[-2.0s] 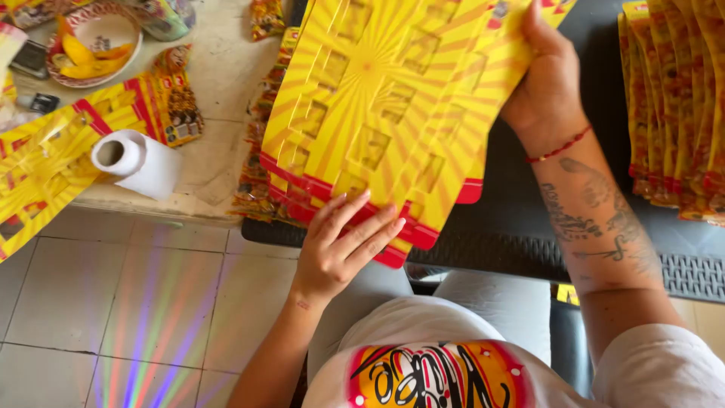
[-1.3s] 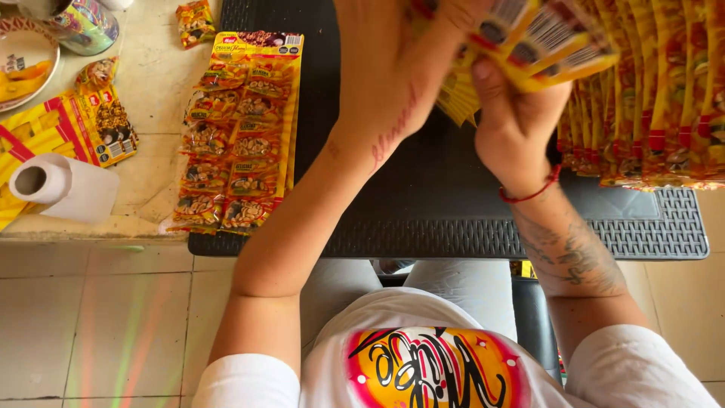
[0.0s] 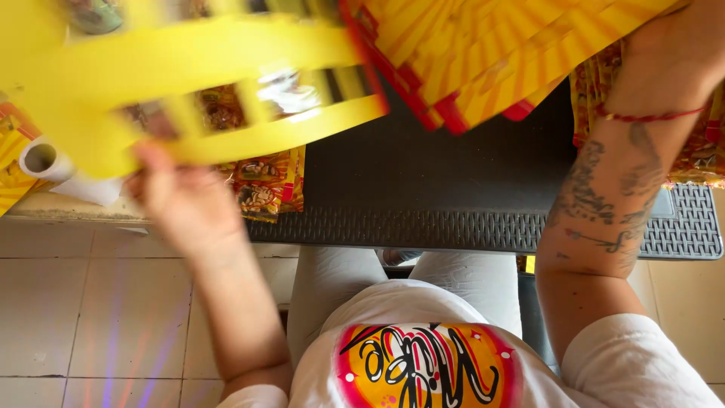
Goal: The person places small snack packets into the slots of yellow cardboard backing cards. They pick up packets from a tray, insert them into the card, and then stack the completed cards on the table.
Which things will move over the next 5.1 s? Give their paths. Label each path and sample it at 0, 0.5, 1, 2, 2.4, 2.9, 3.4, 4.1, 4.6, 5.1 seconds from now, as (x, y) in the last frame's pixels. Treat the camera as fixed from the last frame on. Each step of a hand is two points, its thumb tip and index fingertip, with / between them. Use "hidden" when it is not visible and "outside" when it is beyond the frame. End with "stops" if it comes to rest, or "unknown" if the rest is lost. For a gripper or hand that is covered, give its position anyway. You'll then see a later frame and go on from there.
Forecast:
stack of empty yellow backing cards: (487, 45) (231, 81) (212, 106) stops
yellow slotted backing card: (204, 85) (185, 113) (138, 186) (414, 60) stops
orange snack packet: hidden hidden hidden hidden outside (388, 18) (414, 78) (405, 122) (412, 137) (412, 137)
orange snack packet: hidden hidden hidden hidden hidden hidden hidden hidden outside (407, 24)
right hand: outside (325, 11)/(330, 2) (325, 262)/(250, 124) outside outside (447, 55)/(409, 37) (434, 76)/(434, 74) (420, 118)/(428, 111) outside (430, 16)/outside

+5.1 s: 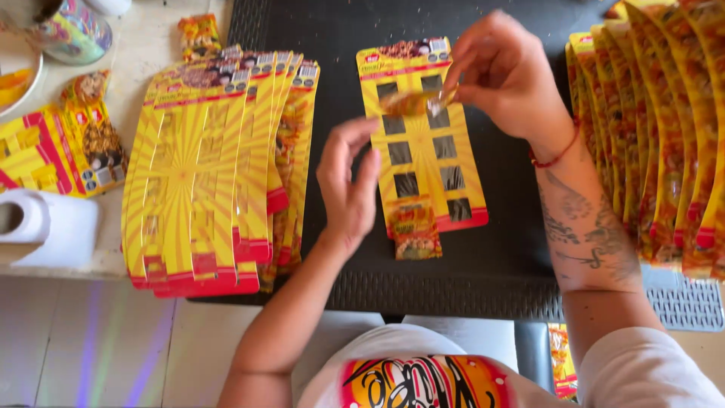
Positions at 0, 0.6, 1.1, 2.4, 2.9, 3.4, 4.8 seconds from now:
orange snack packet: (417, 103) (407, 185) (408, 205) hidden hidden (404, 257) (404, 257)
handful of orange snack packets: hidden hidden hidden hidden outside (456, 115) (456, 115)
orange snack packet: hidden hidden hidden hidden hidden (514, 80) (435, 187)
left hand: (374, 149)/(376, 125) (409, 163)/(409, 161) (389, 178)/(381, 183) (436, 260)/(438, 209) (454, 248)/(429, 214) (452, 231)/(442, 214) (407, 166)/(408, 172)
right hand: (441, 97)/(458, 57) (420, 164)/(422, 161) (412, 174)/(415, 172) unknown

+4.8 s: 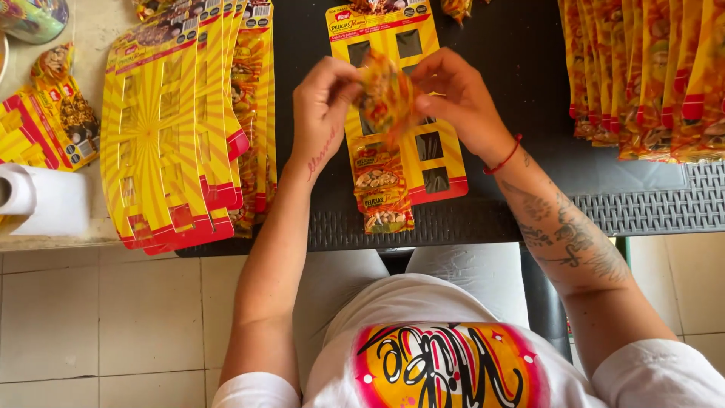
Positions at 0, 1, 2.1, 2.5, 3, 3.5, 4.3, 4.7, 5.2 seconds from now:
orange snack packet: (386, 96) (371, 146) stops
orange snack packet: hidden outside (363, 98) (368, 101) stops
orange snack packet: hidden hidden hidden hidden outside (331, 28) (353, 55) (352, 67) (352, 67)
orange snack packet: outside outside outside outside outside outside outside outside (333, 17)
left hand: (359, 81)/(360, 86) (384, 121)/(379, 117) (351, 75)/(350, 76) (341, 77)/(342, 84) (393, 102)/(381, 64) (353, 43)/(357, 35) (357, 68)/(353, 98) (402, 87)/(362, 31) (318, 26)/(338, 32)
right hand: (412, 107)/(417, 86) (453, 12)/outside (363, 63)/(374, 38) (373, 74)/(385, 54) outside (346, 36)/(354, 27) (365, 28)/(377, 10) (386, 18)/(369, 6) (362, 80)/(350, 61)

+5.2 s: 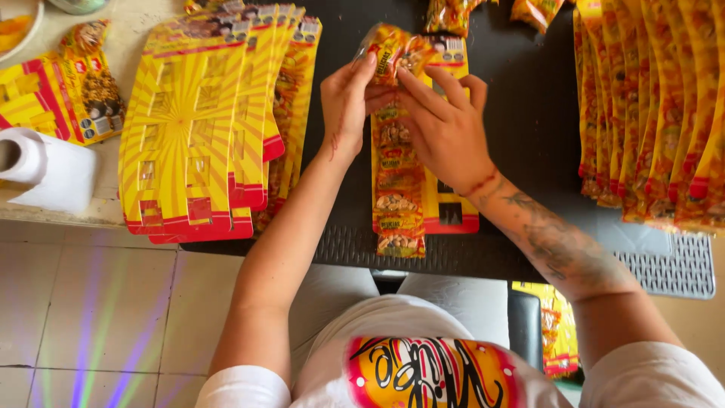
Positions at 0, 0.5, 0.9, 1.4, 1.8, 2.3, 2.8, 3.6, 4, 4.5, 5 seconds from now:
orange snack packet: (397, 54) (474, 238) (456, 231) (461, 240) stops
orange snack packet: hidden hidden hidden (459, 25) (427, 86) (447, 131) (455, 205) stops
orange snack packet: hidden hidden hidden hidden hidden hidden hidden hidden hidden (449, 98) (455, 183)
left hand: (374, 57)/(388, 66) (459, 213)/(451, 219) (439, 202)/(432, 190) (473, 196)/(450, 185) (433, 102)/(432, 95) (439, 120)/(437, 118) (441, 176)/(428, 174) (458, 231)/(481, 186) (473, 171)/(481, 137) (426, 95)/(416, 98) (458, 150)/(449, 152)
right hand: (405, 113)/(398, 94) (475, 199)/(488, 178) (464, 200)/(471, 184) (465, 42)/(453, 28) (456, 110)/(465, 107) (465, 144)/(474, 125) (463, 184)/(462, 182) (482, 107)/(475, 104) unknown

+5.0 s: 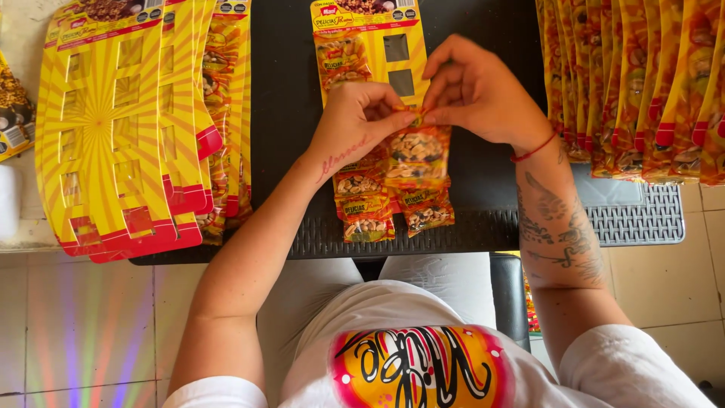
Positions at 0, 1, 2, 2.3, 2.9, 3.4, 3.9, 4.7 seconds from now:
orange snack packet: hidden hidden (401, 105) (414, 105) (416, 99) stops
orange snack packet: hidden hidden hidden hidden hidden outside (407, 58) (396, 56)
left hand: (415, 117)/(406, 120) (439, 158)/(449, 116) (398, 76)/(394, 80) (393, 75)/(390, 85) (369, 12)/(371, 8) outside (410, 28)/(404, 33) (380, 16)/(372, 4)

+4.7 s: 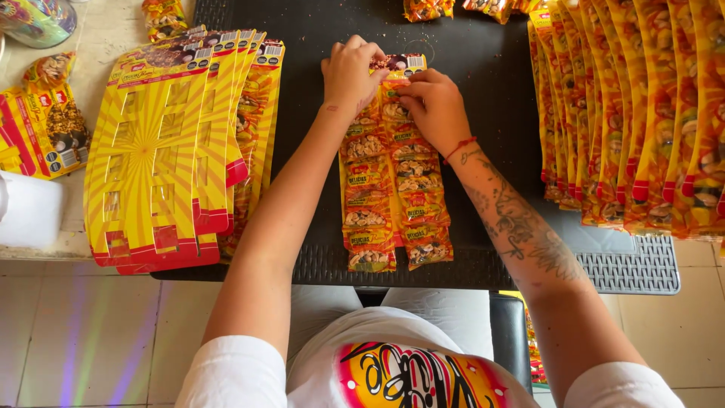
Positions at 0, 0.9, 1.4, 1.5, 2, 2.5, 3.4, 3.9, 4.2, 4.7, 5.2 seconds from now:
stack of empty yellow backing cards: (161, 150) (161, 150) (161, 150) (161, 150) (161, 150) (161, 150) outside outside outside (380, 91) (335, 47)
yellow slotted backing card: (387, 153) (387, 153) (387, 153) (387, 145) (383, 122) (424, 132) (203, 147) (208, 137) (219, 131) (176, 184) (176, 184)
orange snack packet: (372, 256) (372, 256) (372, 256) (373, 258) (369, 257) (367, 292) (141, 247) stops
orange snack packet: (367, 222) (367, 222) (367, 222) (368, 223) (363, 222) (363, 257) (138, 207) stops
orange snack packet: (365, 187) (365, 187) (365, 187) (366, 186) (360, 183) (369, 213) (142, 166) stops
orange snack packet: (364, 148) (364, 148) (364, 148) (362, 148) (355, 147) (373, 165) (154, 124) stops
orange snack packet: hidden hidden hidden (365, 113) (356, 97) (382, 83) (169, 88) stops
orange snack packet: (428, 249) (428, 249) (428, 249) (429, 250) (426, 251) (442, 289) (210, 246) stops
orange snack packet: (423, 215) (423, 215) (423, 215) (423, 213) (420, 215) (440, 248) (209, 206) stops
orange snack packet: (417, 178) (417, 178) (417, 178) (415, 174) (412, 177) (443, 201) (209, 160) (207, 166) stops
orange snack packet: (411, 147) (411, 147) (411, 147) (407, 138) (409, 137) (450, 152) (215, 125) stops
orange snack packet: (399, 108) (410, 110) (410, 110) (400, 104) (409, 93) (467, 88) (222, 87) stops
left hand: (388, 73)/(381, 62) (422, 124)/(413, 83) (412, 99)/(396, 79) (379, 73)/(363, 48) (361, 51)/(365, 47) (282, 148)/(230, 103) outside outside unknown
right hand: (402, 97)/(396, 92) (441, 84)/(426, 70) (426, 58)/(445, 51) (419, 60)/(438, 60) (423, 166)/(422, 135) (462, 200)/(471, 172) (236, 152)/(248, 137) (275, 130)/(270, 138) (275, 126)/(270, 133) (438, 109)/(411, 48) (417, 109)/(408, 89)

